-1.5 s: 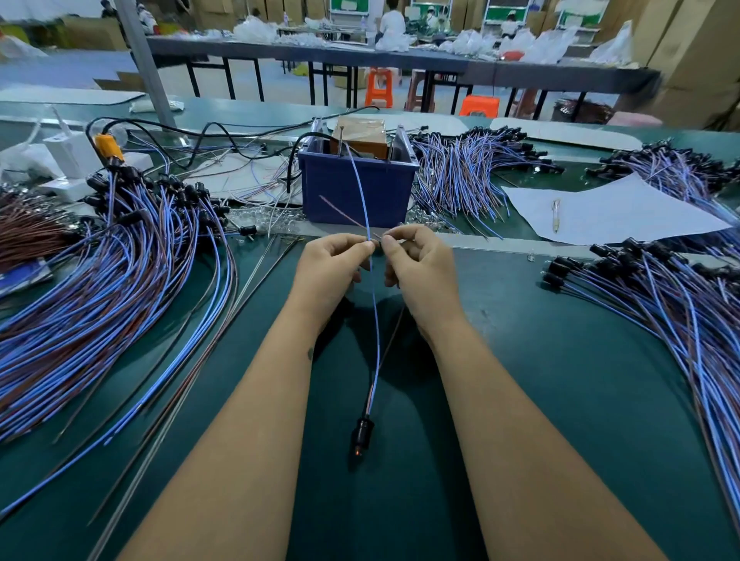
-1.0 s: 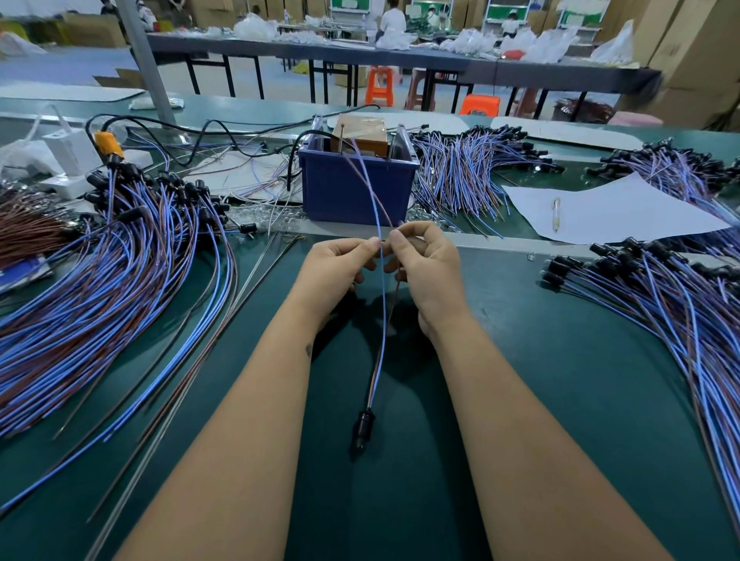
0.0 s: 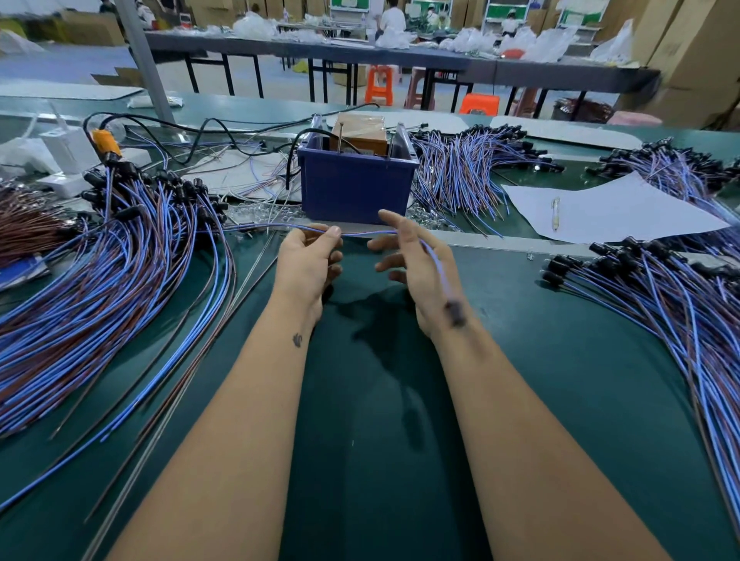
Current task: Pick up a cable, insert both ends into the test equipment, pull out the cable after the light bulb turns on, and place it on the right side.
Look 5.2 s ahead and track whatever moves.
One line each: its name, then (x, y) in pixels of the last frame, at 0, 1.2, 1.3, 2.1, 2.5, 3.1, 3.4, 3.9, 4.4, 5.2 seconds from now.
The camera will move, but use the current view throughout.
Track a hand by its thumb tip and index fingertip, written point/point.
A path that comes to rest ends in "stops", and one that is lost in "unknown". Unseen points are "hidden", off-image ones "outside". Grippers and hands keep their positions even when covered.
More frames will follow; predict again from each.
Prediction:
blue and brown cable with bulb socket: (372, 234) (637, 336) (681, 355) hidden hidden hidden hidden hidden hidden hidden
blue and brown cable with bulb socket: hidden hidden hidden hidden hidden (187, 317) (177, 322) (208, 301) (248, 309) (368, 272)
blue and brown cable with bulb socket: hidden hidden hidden hidden hidden hidden hidden (200, 312) (228, 322) (226, 327)
left hand: (335, 228)/(329, 233) (622, 365)/(663, 349) (654, 387)/(690, 368) (364, 281)/(385, 275) (273, 273)/(270, 259) (238, 259)/(228, 260) (217, 242)/(229, 263) (257, 215)/(265, 209) (355, 275)/(351, 283) (354, 252)/(363, 246)
right hand: (400, 221)/(379, 215) (612, 262)/(602, 288) (652, 272)/(663, 304) (410, 274)/(401, 257) (391, 272)/(380, 269) (382, 280)/(373, 279) (382, 281)/(372, 279) (381, 275)/(369, 275) (370, 280)/(360, 267) (425, 271)/(425, 268)

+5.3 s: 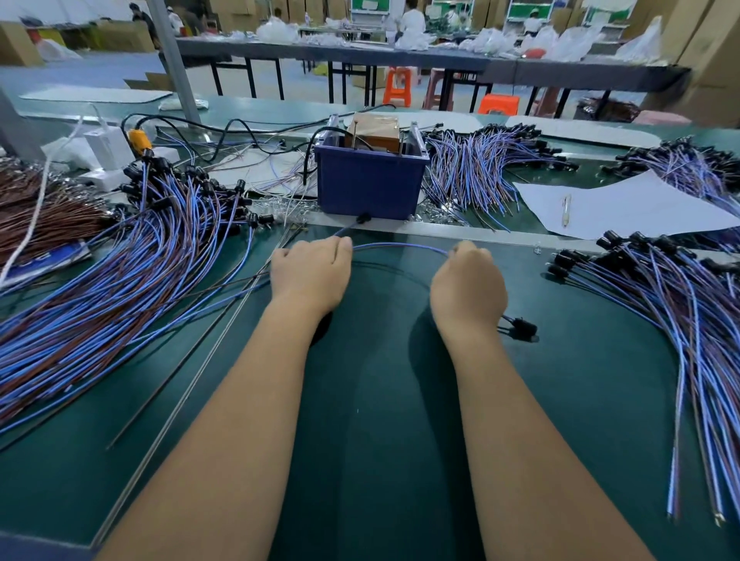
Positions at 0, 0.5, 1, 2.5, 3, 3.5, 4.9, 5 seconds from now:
blue and brown cable with bulb socket: (387, 245) (398, 253) (354, 279) (358, 270) stops
blue and brown cable with bulb socket: (235, 298) (227, 276) stops
left hand: (341, 238)/(342, 252) (357, 227)/(375, 242) (366, 237)/(372, 226) (350, 242)/(354, 239) (347, 242)/(352, 240) (350, 243)/(355, 240) stops
right hand: (462, 259)/(457, 256) (406, 251)/(406, 264) (362, 253)/(355, 288) (429, 230)/(420, 231) (432, 232)/(422, 232) (434, 231)/(424, 226) (415, 229)/(410, 221) (415, 229)/(410, 221)

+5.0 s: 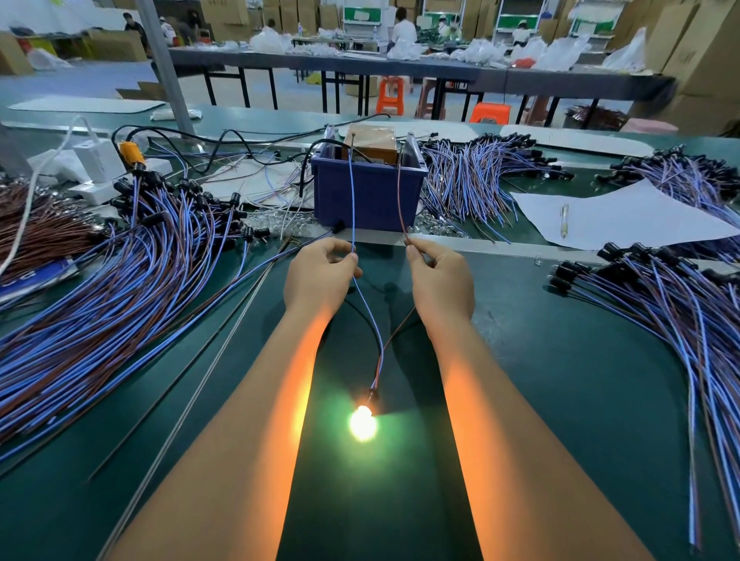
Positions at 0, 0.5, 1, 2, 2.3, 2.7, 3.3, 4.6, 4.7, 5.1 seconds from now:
blue and brown cable with bulb socket: (357, 286) (362, 286) (395, 289) (359, 243) (420, 279) (577, 337) hidden hidden hidden hidden
blue and brown cable with bulb socket: (222, 295) (222, 295) (222, 295) (222, 295) (222, 295) (222, 295) (222, 295) (266, 263) (276, 253) (338, 244)
left hand: (352, 253)/(357, 251) (357, 252)/(360, 252) (376, 246)/(385, 256) (326, 244)/(320, 241) (383, 297)/(403, 303) (537, 375)/(564, 378) (536, 344)/(572, 338) (319, 262)/(331, 266) (341, 251)/(345, 268) (341, 218)/(344, 260)
right hand: (415, 243)/(409, 234) (408, 245)/(399, 236) (390, 256)/(388, 251) (435, 237)/(417, 232) (451, 246)/(428, 249) (599, 266)/(588, 281) (594, 263)/(613, 228) (441, 260)/(424, 256) (444, 261)/(428, 259) (428, 251)/(398, 270)

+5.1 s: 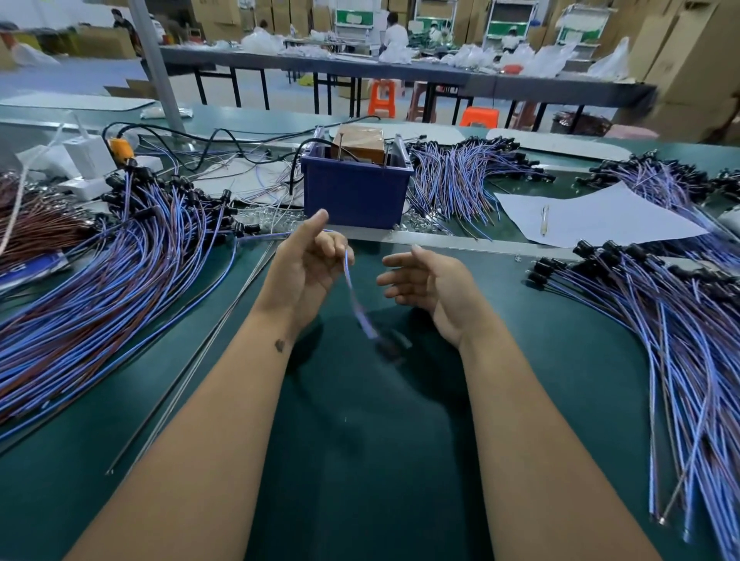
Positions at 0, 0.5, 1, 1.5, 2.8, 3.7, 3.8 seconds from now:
blue and brown cable with bulb socket: (324, 235) (391, 291) (391, 288) (414, 284) (401, 277) stops
left hand: (328, 213)/(330, 252) (398, 278)/(385, 314) (377, 247)/(379, 248) (337, 254)/(342, 226) (316, 234)/(322, 219) (320, 230)/(325, 212) (320, 231)/(325, 212)
right hand: (411, 246)/(383, 264) (391, 257)/(388, 268) (385, 258)/(382, 265) (414, 248)/(408, 253) (396, 253)/(389, 260) stops

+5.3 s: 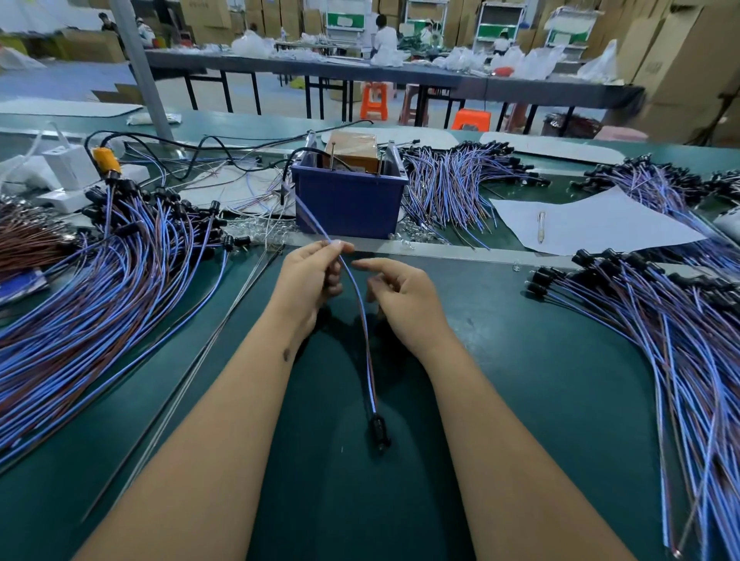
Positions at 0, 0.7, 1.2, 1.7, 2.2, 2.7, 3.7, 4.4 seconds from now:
blue and brown cable with bulb socket: (358, 295) (360, 264) (443, 322) (691, 353) hidden hidden hidden hidden
blue and brown cable with bulb socket: hidden hidden hidden hidden hidden hidden (267, 287) (392, 268)
left hand: (337, 244)/(352, 251) (339, 252)/(339, 263) (440, 349)/(446, 350) (640, 413)/(699, 383) (386, 291)/(400, 285) (310, 276)/(323, 268) (342, 254)/(366, 239) (365, 275)/(383, 274)
right hand: (366, 281)/(349, 265) (411, 252)/(397, 254) (465, 262)/(456, 274) (687, 275)/(670, 276) (427, 269)/(426, 248) (375, 295)/(370, 286) (365, 283)/(346, 279) (390, 272)/(386, 260)

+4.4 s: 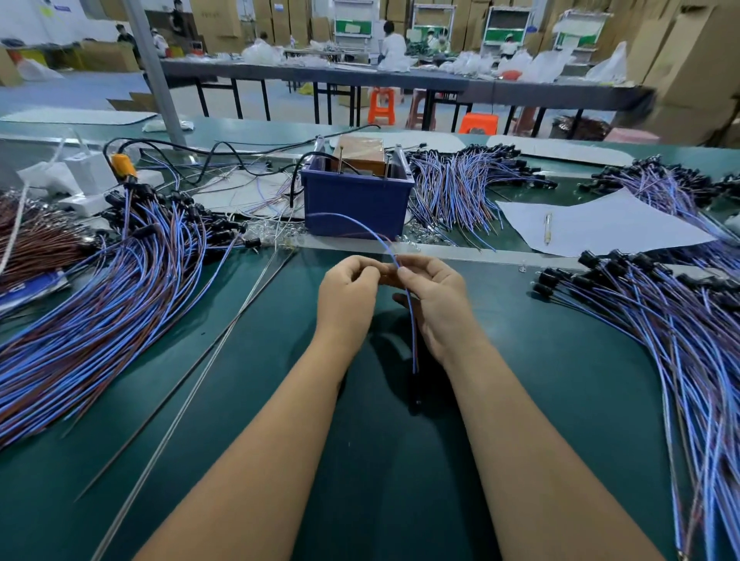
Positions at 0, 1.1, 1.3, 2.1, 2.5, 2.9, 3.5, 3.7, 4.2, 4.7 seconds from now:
blue and brown cable with bulb socket: (399, 268) (379, 284) (377, 284) (335, 284) (322, 284) (323, 288) (331, 291) (332, 291) (338, 292) (342, 293)
left hand: (372, 275)/(390, 273) (383, 269)/(389, 264) (377, 271)/(385, 256) (324, 262)/(328, 253) (307, 259)/(313, 255) (309, 263)/(316, 262) (321, 263)/(329, 265) (323, 265)/(332, 267) (330, 264)/(339, 267) (335, 264)/(341, 271)
right hand: (396, 272)/(392, 260) (379, 260)/(385, 293) (378, 270)/(379, 288) (439, 262)/(431, 252) (421, 278)/(409, 274) (414, 279)/(400, 282) (406, 281)/(392, 286) (405, 280)/(391, 282) (412, 274)/(399, 272) (433, 271)/(419, 275)

